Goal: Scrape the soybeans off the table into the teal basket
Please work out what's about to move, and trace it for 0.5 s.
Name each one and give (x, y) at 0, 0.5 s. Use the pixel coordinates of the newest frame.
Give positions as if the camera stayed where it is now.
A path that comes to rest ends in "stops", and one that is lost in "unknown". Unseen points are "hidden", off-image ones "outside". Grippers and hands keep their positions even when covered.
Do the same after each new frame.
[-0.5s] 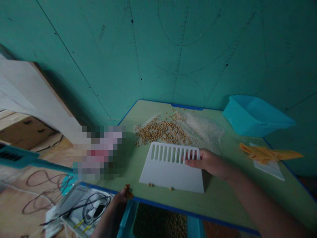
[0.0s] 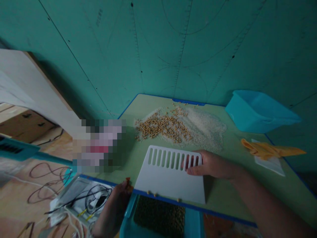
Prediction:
soybean: (179, 200) (185, 202)

